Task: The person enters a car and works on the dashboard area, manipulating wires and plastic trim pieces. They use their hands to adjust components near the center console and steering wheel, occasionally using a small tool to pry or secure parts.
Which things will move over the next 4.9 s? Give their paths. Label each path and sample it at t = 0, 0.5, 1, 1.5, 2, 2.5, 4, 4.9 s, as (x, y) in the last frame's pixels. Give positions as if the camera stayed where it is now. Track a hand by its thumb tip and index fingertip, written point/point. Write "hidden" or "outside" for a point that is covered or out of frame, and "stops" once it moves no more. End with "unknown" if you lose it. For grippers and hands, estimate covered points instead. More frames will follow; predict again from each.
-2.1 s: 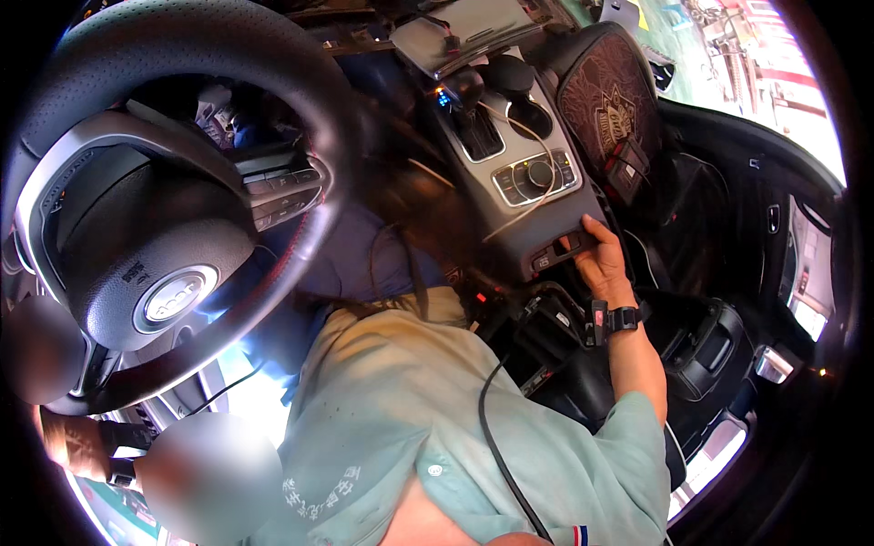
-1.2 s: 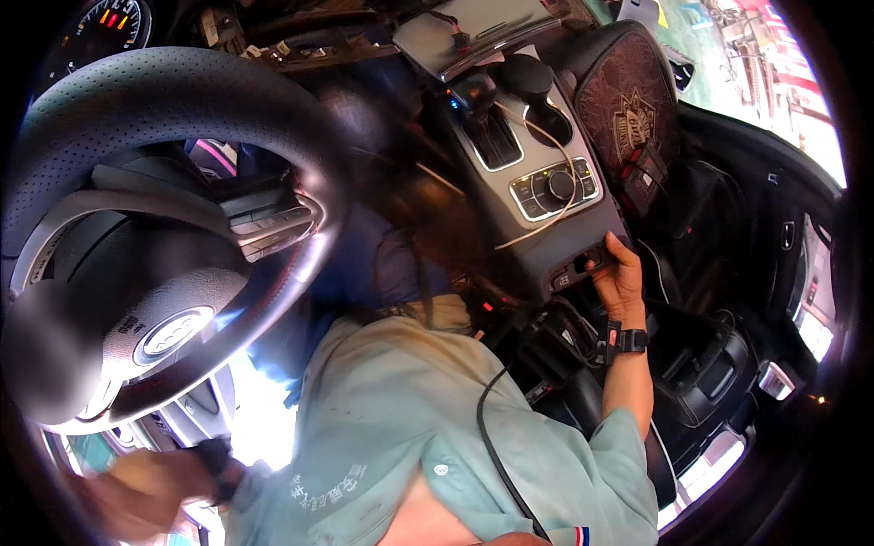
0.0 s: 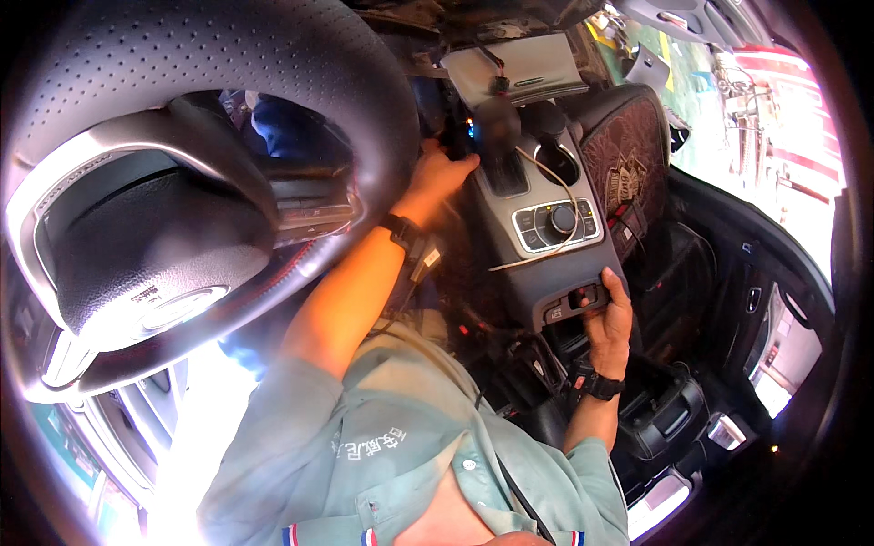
left hand: (475, 157)/(442, 147) (473, 163)/(450, 155) (479, 161)/(454, 161) (471, 129)/(443, 119) (458, 109)/(454, 118) (459, 111)/(454, 117) (120, 359)/(92, 317) (138, 357)/(110, 333)
right hand: (608, 272)/(599, 268) (607, 274)/(598, 272) (600, 276)/(591, 276) (597, 281)/(586, 278) (583, 283)/(570, 285) (575, 291)/(562, 304) (352, 91)/(364, 53) (367, 94)/(376, 56)

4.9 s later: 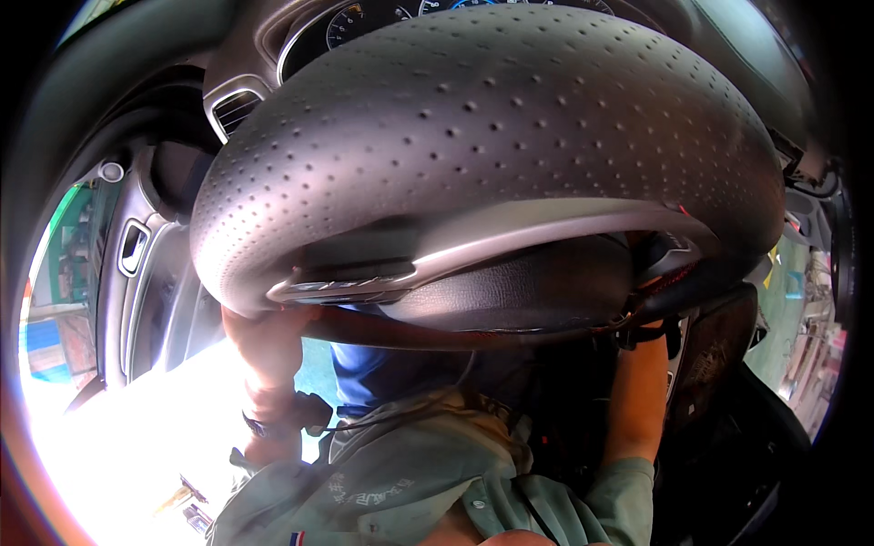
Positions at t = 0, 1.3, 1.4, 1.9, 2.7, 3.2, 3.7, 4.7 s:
silver lidded storage compartment: (718, 267) (718, 267) (718, 267) (718, 267) (706, 266) (701, 259) (704, 256) (716, 267)
black gear shift knob: hidden (666, 300) (667, 302) (662, 318) stops
left hand: (295, 309)/(277, 266) (244, 290)/(251, 275) (245, 290)/(253, 276) (248, 286)/(255, 274) (251, 276)/(258, 270) (247, 278)/(251, 264) (240, 281)/(240, 273) (243, 280)/(247, 276)
right hand: (617, 233)/(632, 209) (645, 282)/(650, 282) (648, 281)/(653, 279) (653, 314)/(659, 310) (701, 284)/(685, 273) (705, 270)/(682, 266) (702, 273)/(682, 268) (713, 268)/(703, 264)

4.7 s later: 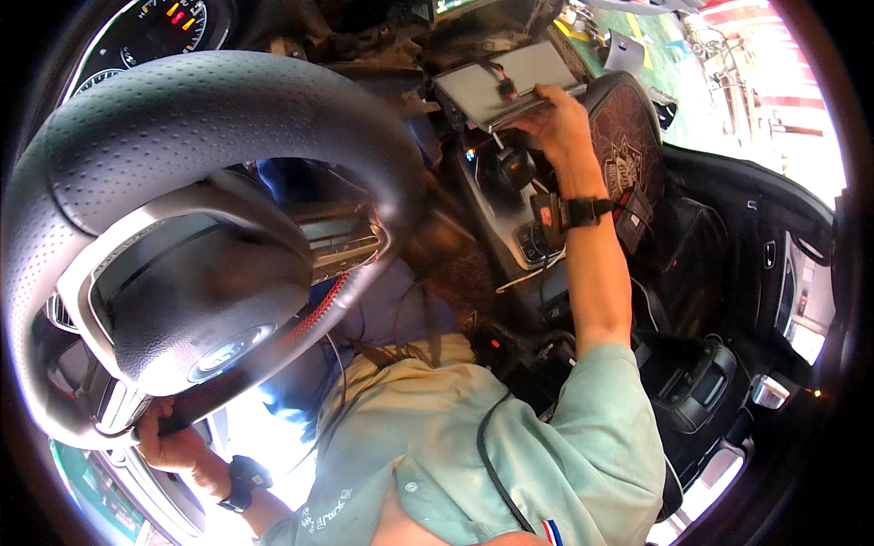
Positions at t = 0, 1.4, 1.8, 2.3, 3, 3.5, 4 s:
silver lidded storage compartment: (507, 83) (519, 75) (519, 70) (527, 68) (523, 81) (518, 71) (520, 93)
left hand: (147, 413)/(146, 409) (143, 415)/(145, 416) (136, 419)/(139, 413) (134, 414)/(137, 408) (129, 408)/(133, 404) (133, 405)/(136, 404) (103, 437)/(71, 393)
right hand: (540, 83)/(527, 86) (557, 78)/(545, 80) (562, 61)/(543, 61) (570, 56)/(551, 57) (559, 87)/(537, 85) (561, 79)/(541, 77) (558, 106)/(542, 108)

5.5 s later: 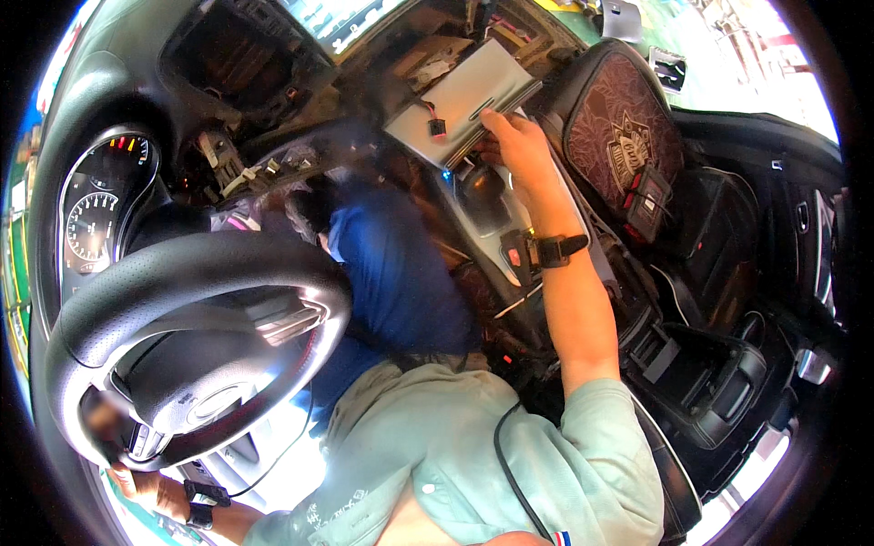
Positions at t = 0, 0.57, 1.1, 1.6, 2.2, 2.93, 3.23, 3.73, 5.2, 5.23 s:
left hand: (109, 463)/(112, 439) (101, 456)/(104, 432) (97, 452)/(99, 425) (98, 456)/(99, 430) (99, 451)/(100, 424) (102, 465)/(98, 432) (109, 473)/(103, 440) (111, 473)/(103, 439) (105, 461)/(101, 433) (104, 461)/(99, 432)
right hand: (488, 112)/(480, 122) (489, 123)/(480, 131) (475, 125)/(470, 133) (502, 104)/(497, 115) (497, 119)/(497, 126) (248, 211)/(254, 209) (244, 211)/(253, 211) (253, 189)/(257, 188) (330, 218)/(331, 223) (336, 222)/(335, 226)

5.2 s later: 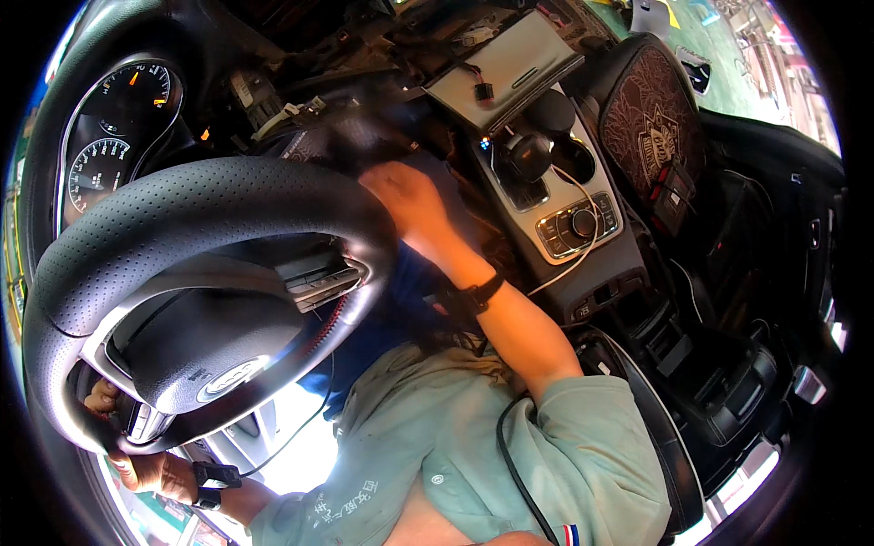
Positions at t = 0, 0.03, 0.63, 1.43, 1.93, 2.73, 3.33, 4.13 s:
left hand: (100, 442)/(96, 409) (98, 442)/(94, 409) (100, 440)/(94, 405) (105, 418)/(97, 388) (127, 421)/(101, 413) (447, 119)/(457, 121) (481, 100)/(477, 103) (484, 134)/(466, 115)
right hand: (368, 178)/(366, 184) (374, 182)/(371, 187) (623, 146)/(614, 138) (662, 145)/(659, 146) (612, 141)/(628, 132) stops

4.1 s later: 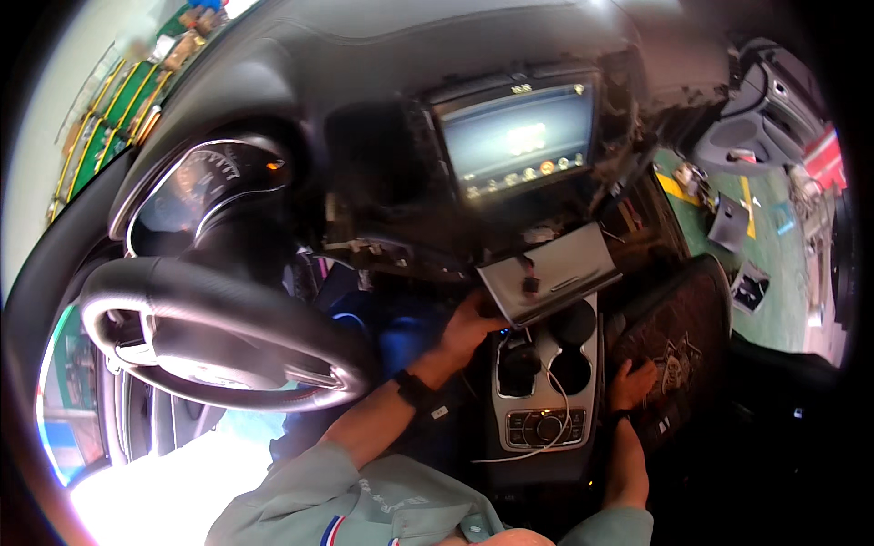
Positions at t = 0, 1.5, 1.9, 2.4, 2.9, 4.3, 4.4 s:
silver lidded storage compartment: (549, 274) (541, 264) (531, 264) (543, 271) (558, 277) (548, 291) (552, 278)
left hand: (508, 318)/(505, 293) (492, 303)/(495, 287) (486, 303)/(486, 296) (503, 315)/(513, 299) (520, 317)/(540, 302) (512, 311)/(508, 284) (509, 304)/(507, 278)

